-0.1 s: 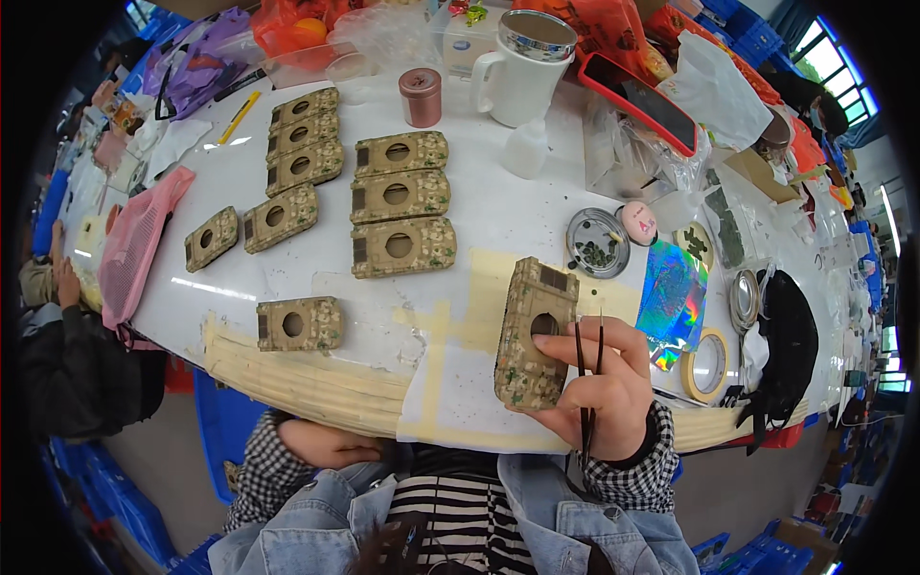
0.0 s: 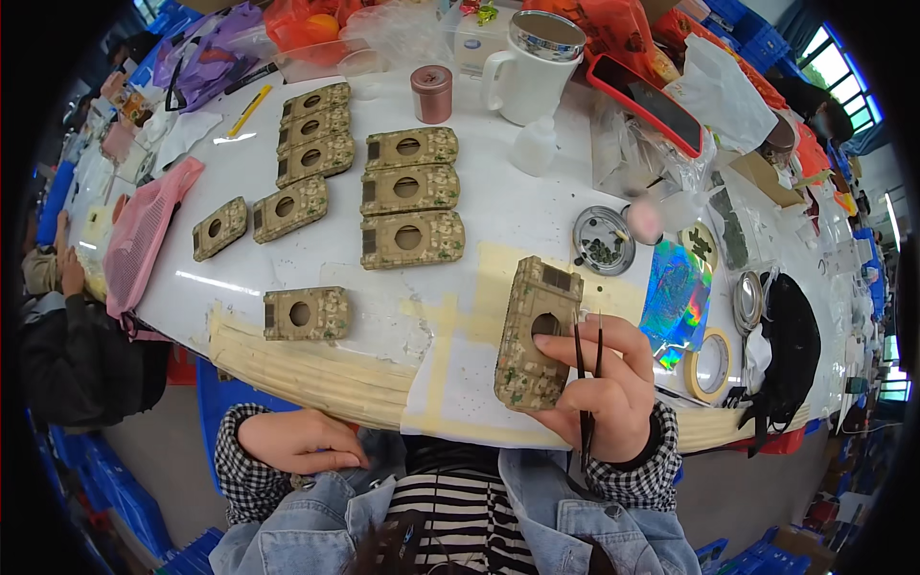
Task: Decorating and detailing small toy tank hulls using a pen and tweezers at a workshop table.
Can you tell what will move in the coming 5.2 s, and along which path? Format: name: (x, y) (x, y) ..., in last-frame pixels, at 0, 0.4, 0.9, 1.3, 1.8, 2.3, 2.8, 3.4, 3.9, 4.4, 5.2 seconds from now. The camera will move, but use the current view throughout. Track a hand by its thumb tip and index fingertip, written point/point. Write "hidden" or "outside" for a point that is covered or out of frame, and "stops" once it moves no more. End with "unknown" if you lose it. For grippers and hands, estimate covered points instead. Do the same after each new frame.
camouflage toy tank hull: (538, 333) (519, 364) (460, 302) (471, 305) (486, 322) (501, 337) (501, 336) (498, 335) (477, 311) (475, 310) (478, 320)
black tweezers: (586, 391) (567, 427) (671, 388) (629, 362) (658, 388) (598, 386) (595, 385) (594, 387) (642, 363) (647, 418) (592, 400)
thin glue applicator needle with taped handle: hidden (596, 320) (596, 320) (596, 320) (612, 348) (541, 366) (533, 360) (530, 358) (605, 316) (596, 316) (596, 316)
left hand: (352, 469)/(383, 453) (444, 366)/(499, 321) (402, 286)/(479, 274) (419, 287)/(481, 271) (437, 295)/(477, 267) (456, 312)/(495, 280) (458, 313)/(495, 282) (455, 309)/(492, 279) (412, 287)/(468, 267) (407, 287)/(467, 268) (417, 294)/(464, 266)
right hand: (538, 402)/(570, 392) (537, 432)/(548, 427) (609, 384)/(639, 375) (601, 330)/(615, 309) (605, 359)/(627, 338) (543, 369)/(550, 348) (541, 363)/(545, 345) (548, 360)/(550, 343) (617, 316)/(628, 308) (626, 450)/(647, 357) (555, 399)/(548, 392)

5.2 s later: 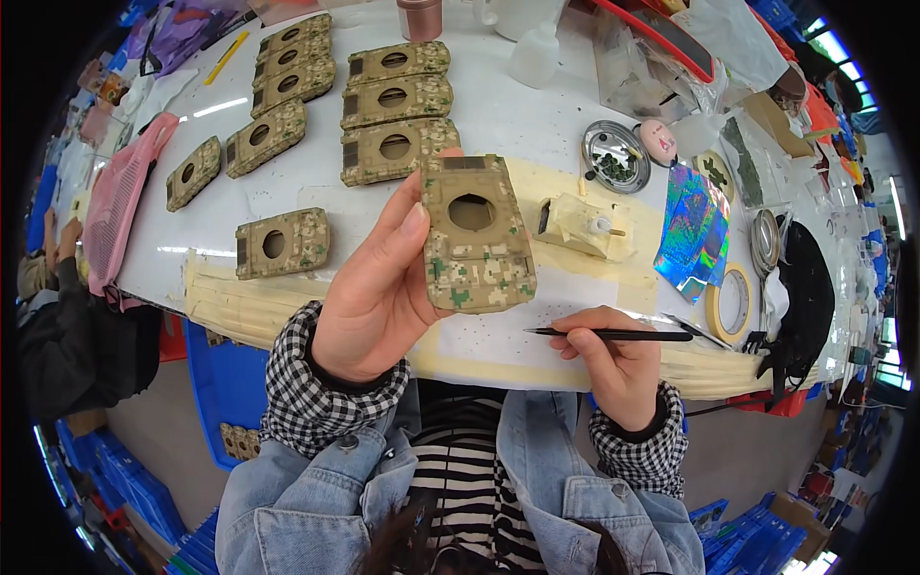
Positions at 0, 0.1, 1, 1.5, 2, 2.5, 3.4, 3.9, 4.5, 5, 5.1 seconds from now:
camouflage toy tank hull: (477, 233) (476, 233) (478, 234) (476, 235) (496, 249) (502, 251) (502, 251) (501, 251) (499, 251) (488, 248) (491, 245)
black tweezers: (611, 333) (610, 334) (611, 333) (649, 330) (651, 289) (641, 288) (638, 292) (637, 294) (651, 297) (663, 288) (650, 287)
left hand: (402, 200)/(458, 175) (402, 200)/(457, 174) (405, 202)/(457, 176) (407, 201)/(461, 174) (436, 213)/(492, 191) (444, 219)/(494, 197) (446, 221)/(495, 198) unknown
right hand: (569, 332)/(561, 325) (567, 333)/(559, 325) (570, 331)/(558, 325) (614, 322)/(595, 317) (593, 289)/(576, 265) (566, 285)/(553, 266) (565, 287)/(547, 265) (560, 288)/(550, 266) (589, 303)/(577, 261) (629, 249)/(646, 226) (620, 247)/(635, 228)

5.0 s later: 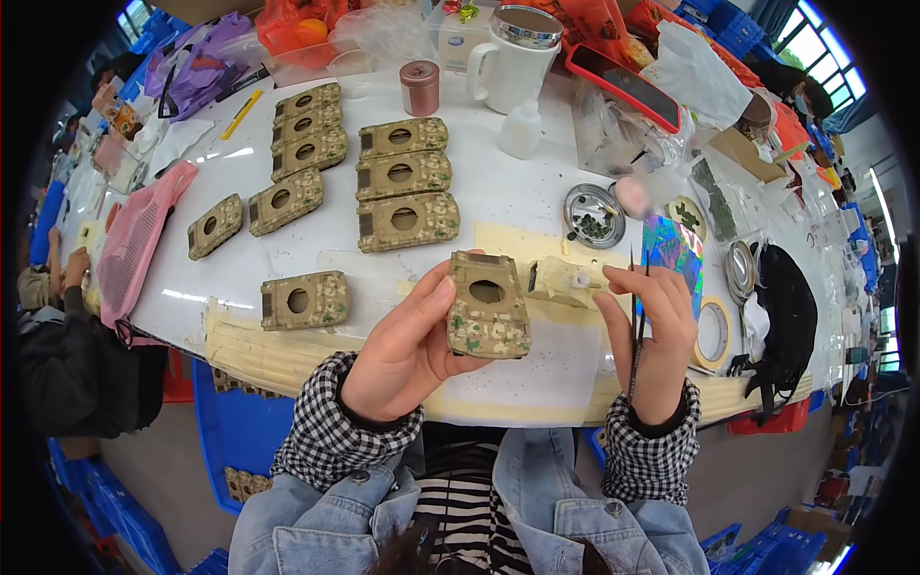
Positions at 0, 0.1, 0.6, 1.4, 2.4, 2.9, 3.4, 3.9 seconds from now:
black tweezers: (638, 328) (628, 328) (631, 352) (606, 343) (654, 361) (617, 392) stops
thin glue applicator needle with taped handle: (594, 285) (595, 286) (576, 326) (546, 317) (594, 280) stops
right hand: (608, 297)/(620, 277) (600, 297)/(611, 279) (580, 326)/(591, 304) (553, 318)/(558, 306) (622, 354)/(656, 300) (583, 384)/(583, 373) (584, 375)/(583, 367) (583, 374)/(582, 364)

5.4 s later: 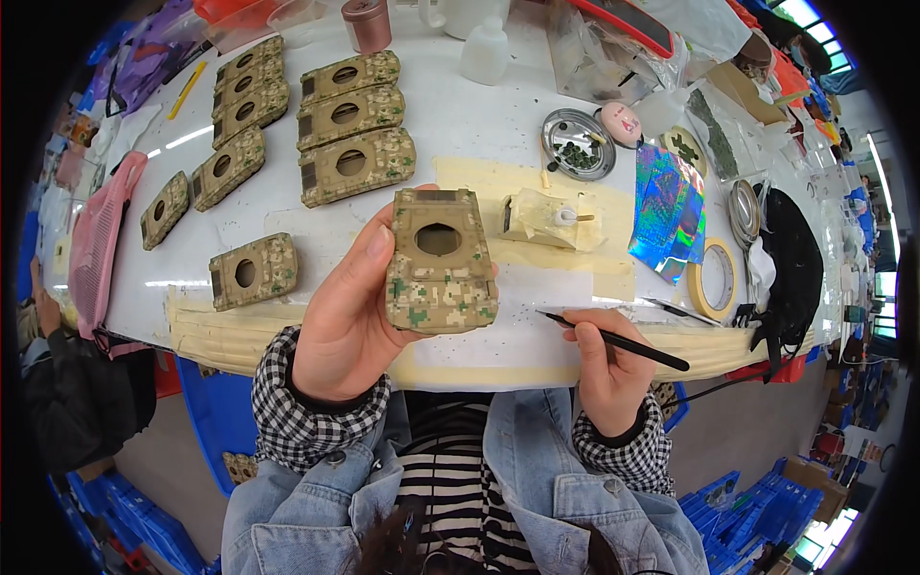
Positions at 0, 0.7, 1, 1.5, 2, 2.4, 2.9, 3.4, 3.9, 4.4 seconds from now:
black tweezers: (614, 339) (637, 342) (664, 325) (618, 245) (612, 252) (613, 255) (610, 251) (610, 251) (686, 259) (630, 265)
right hand: (575, 326)/(572, 316) (590, 329)/(588, 316) (565, 332)/(562, 306) (497, 279)/(504, 275) (491, 285)/(499, 273) (490, 284)/(498, 272) (492, 282)/(499, 270) (489, 280)/(496, 269) (592, 256)/(563, 223) (598, 231)/(610, 212)

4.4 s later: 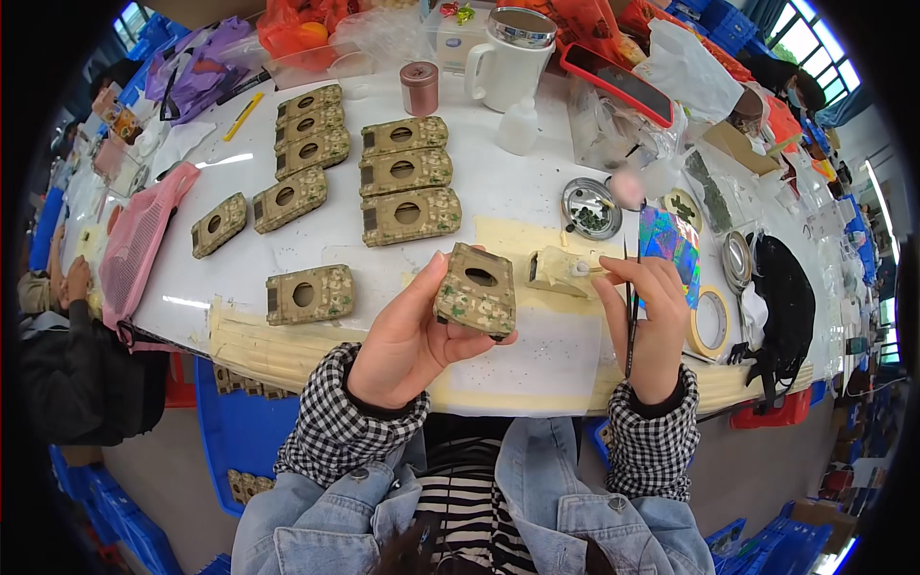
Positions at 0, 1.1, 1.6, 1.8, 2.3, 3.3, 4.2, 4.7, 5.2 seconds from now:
black tweezers: (631, 308) (663, 321) (604, 316) (603, 317) (612, 312) (646, 356) (618, 325) (618, 325) hidden
thin glue applicator needle with taped handle: (595, 270) (619, 271) (549, 301) (548, 302) (557, 298) (589, 273) stops
left hand: (421, 255)/(483, 255) (429, 259)/(490, 262) (430, 260)/(487, 257) (430, 260)/(487, 257) (429, 259)/(486, 257) (410, 256)/(477, 254) (405, 252)/(471, 252) stops
right hand: (605, 281)/(615, 264) (628, 282)/(641, 267) (551, 293)/(560, 288) (546, 296)/(558, 289) (571, 285)/(571, 282) (612, 354)/(615, 324) (586, 333)/(582, 332) (586, 332)/(581, 332) unknown

